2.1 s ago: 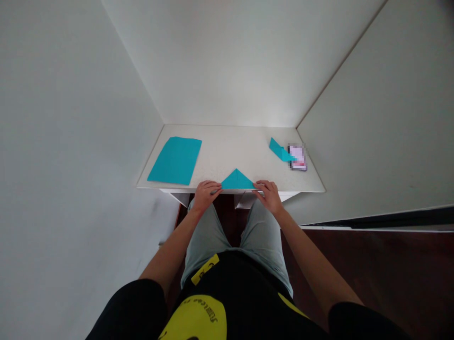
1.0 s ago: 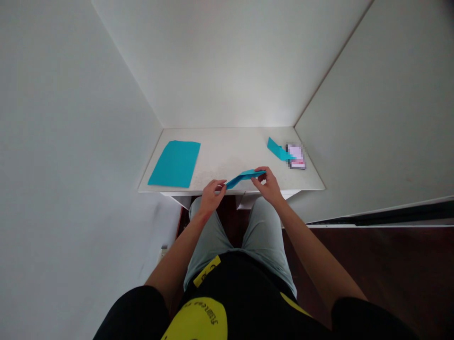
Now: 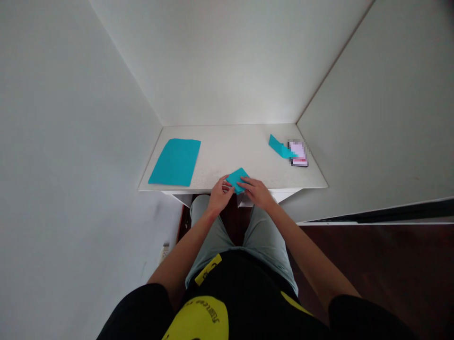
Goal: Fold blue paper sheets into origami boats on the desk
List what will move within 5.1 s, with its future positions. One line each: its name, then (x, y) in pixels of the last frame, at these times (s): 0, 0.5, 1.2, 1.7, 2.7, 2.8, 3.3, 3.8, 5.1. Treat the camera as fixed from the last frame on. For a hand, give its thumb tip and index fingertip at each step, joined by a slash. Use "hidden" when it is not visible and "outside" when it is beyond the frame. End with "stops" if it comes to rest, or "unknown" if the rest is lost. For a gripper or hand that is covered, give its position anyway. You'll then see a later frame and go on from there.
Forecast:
folded blue paper boat: (238, 179) (238, 174) (234, 173) (240, 175) (243, 177) (241, 177) (242, 187) (245, 174) (240, 182)
left hand: (232, 188)/(229, 176) (234, 183)/(236, 173) (236, 183)/(236, 169) (238, 186)/(235, 169) (231, 179)/(236, 171) (231, 179)/(236, 170) (233, 194)/(238, 183) (234, 175)/(236, 175) (231, 187)/(237, 181)
right hand: (245, 190)/(236, 184) (239, 184)/(236, 178) (232, 173)/(233, 163) (245, 184)/(248, 170) (229, 189)/(232, 174) (233, 189)/(235, 174) (244, 202)/(246, 178) (253, 175)/(253, 175) (241, 183)/(239, 173)

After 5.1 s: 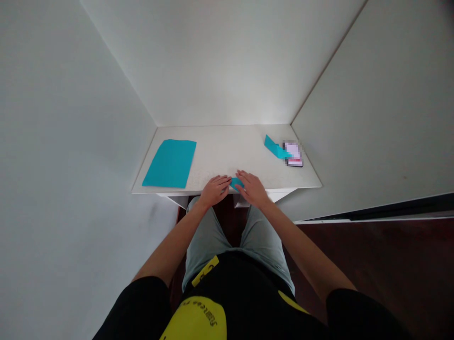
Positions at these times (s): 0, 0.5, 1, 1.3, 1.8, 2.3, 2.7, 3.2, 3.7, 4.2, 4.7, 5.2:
folded blue paper boat: (236, 183) (239, 184) (235, 169) (235, 167) (237, 168) (236, 169) (236, 168) (237, 170) (235, 175) (236, 177) (237, 181) (237, 181)
left hand: (228, 188)/(234, 182) (230, 192)/(233, 181) (229, 174)/(228, 177) (234, 171)/(231, 174) (235, 173)/(233, 177) (234, 170)/(233, 176) (235, 172)/(233, 177) (240, 182)/(231, 165) (231, 173)/(233, 173) (235, 174)/(231, 170) (235, 172)/(234, 177) (234, 173)/(234, 177)
right hand: (237, 184)/(235, 174) (245, 189)/(247, 175) (252, 175)/(249, 170) (240, 171)/(238, 169) (240, 172)/(238, 172) (240, 173)/(237, 174) (240, 174)/(238, 174) (239, 176)/(237, 171) (243, 174)/(238, 173) (236, 182)/(238, 165) (240, 174)/(240, 178) (240, 174)/(242, 177)

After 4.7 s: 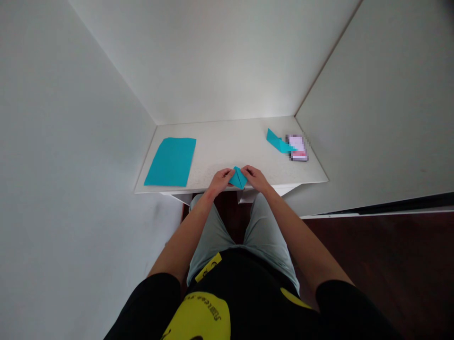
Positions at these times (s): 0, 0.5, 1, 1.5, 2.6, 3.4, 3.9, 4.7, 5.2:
folded blue paper boat: (238, 178) (238, 177) (241, 167) (236, 167) (234, 170) (231, 170) (261, 153) (275, 147) (275, 147)
blue paper sheet: (171, 161) (171, 161) (171, 161) (171, 161) (171, 161) (171, 161) (171, 161) (171, 161) (191, 170)
left hand: (236, 169)/(235, 173) (235, 170)/(235, 173) (226, 163)/(225, 167) (236, 171)/(231, 166) (239, 187)/(237, 174) (221, 177)/(217, 167) (226, 178)/(213, 162) (210, 174)/(199, 160) (190, 195)/(198, 187)
right hand: (241, 170)/(242, 175) (241, 171)/(244, 174) (252, 160)/(254, 164) (251, 162)/(252, 163) (241, 172)/(242, 160) (246, 172)/(247, 163) (275, 160)/(273, 161) (247, 171)/(249, 165) (247, 171)/(248, 165)

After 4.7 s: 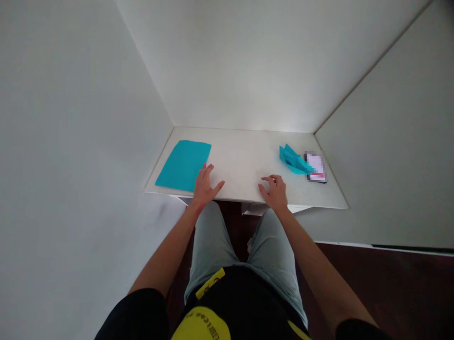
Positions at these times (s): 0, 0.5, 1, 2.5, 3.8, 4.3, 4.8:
blue paper sheet: (184, 165) (204, 177) (248, 168) (246, 179) (247, 182) stops
left hand: (222, 182)/(212, 166) (200, 202)/(209, 195) (211, 161)/(213, 158) (248, 186)/(245, 170) (240, 183)/(232, 167) (243, 187)/(241, 175) (247, 193)/(242, 175)
right hand: (261, 184)/(262, 179) (261, 184)/(262, 179) (285, 177)/(277, 170) (267, 181)/(267, 170) (260, 185)/(261, 170) (263, 202)/(259, 188) (259, 182)/(269, 169)

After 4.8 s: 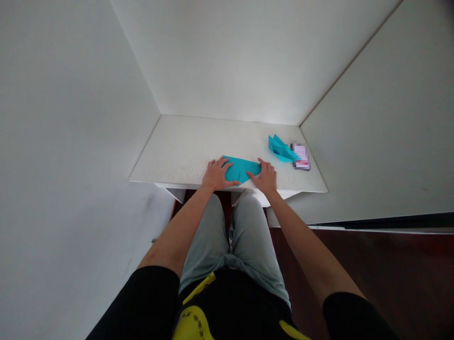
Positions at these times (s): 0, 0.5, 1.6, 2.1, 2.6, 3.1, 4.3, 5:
left hand: (237, 181)/(233, 164) (237, 182)/(232, 163) (232, 184)/(238, 172) (239, 175)/(237, 170) (229, 177)/(242, 177) (233, 175)/(236, 173) (232, 181)/(233, 172) (231, 177)/(234, 169)
right hand: (249, 170)/(258, 158) (251, 169)/(259, 157) (250, 174)/(250, 171) (246, 180)/(246, 173) (252, 172)/(247, 163) (247, 177)/(247, 168) (248, 179)/(248, 173) (248, 178)/(249, 174)

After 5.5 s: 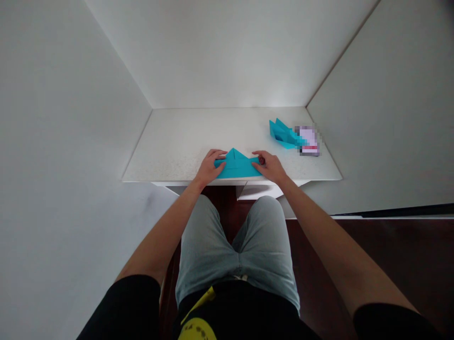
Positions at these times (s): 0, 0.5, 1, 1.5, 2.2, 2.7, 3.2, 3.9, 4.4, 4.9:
blue paper sheet: (237, 165) (232, 162) (229, 163) (227, 170) (230, 164) (230, 167) (233, 169) (235, 169) (229, 170) (230, 172)
left hand: (224, 163)/(227, 154) (248, 177)/(250, 162) (231, 178)/(225, 159) (213, 183)/(218, 172) (217, 164)/(207, 154) (215, 165)/(205, 157) (211, 182)/(213, 170) (216, 168)/(213, 165) (210, 161)/(210, 161) (211, 163)/(210, 156)
right hand: (253, 163)/(251, 155) (254, 163)/(248, 163) (253, 163)/(247, 163) (251, 163)/(248, 165) (251, 162)/(249, 154) (249, 166)/(249, 167) (253, 166)/(251, 165) (251, 166)/(251, 164) (250, 182)/(248, 174) (248, 171)/(247, 164)

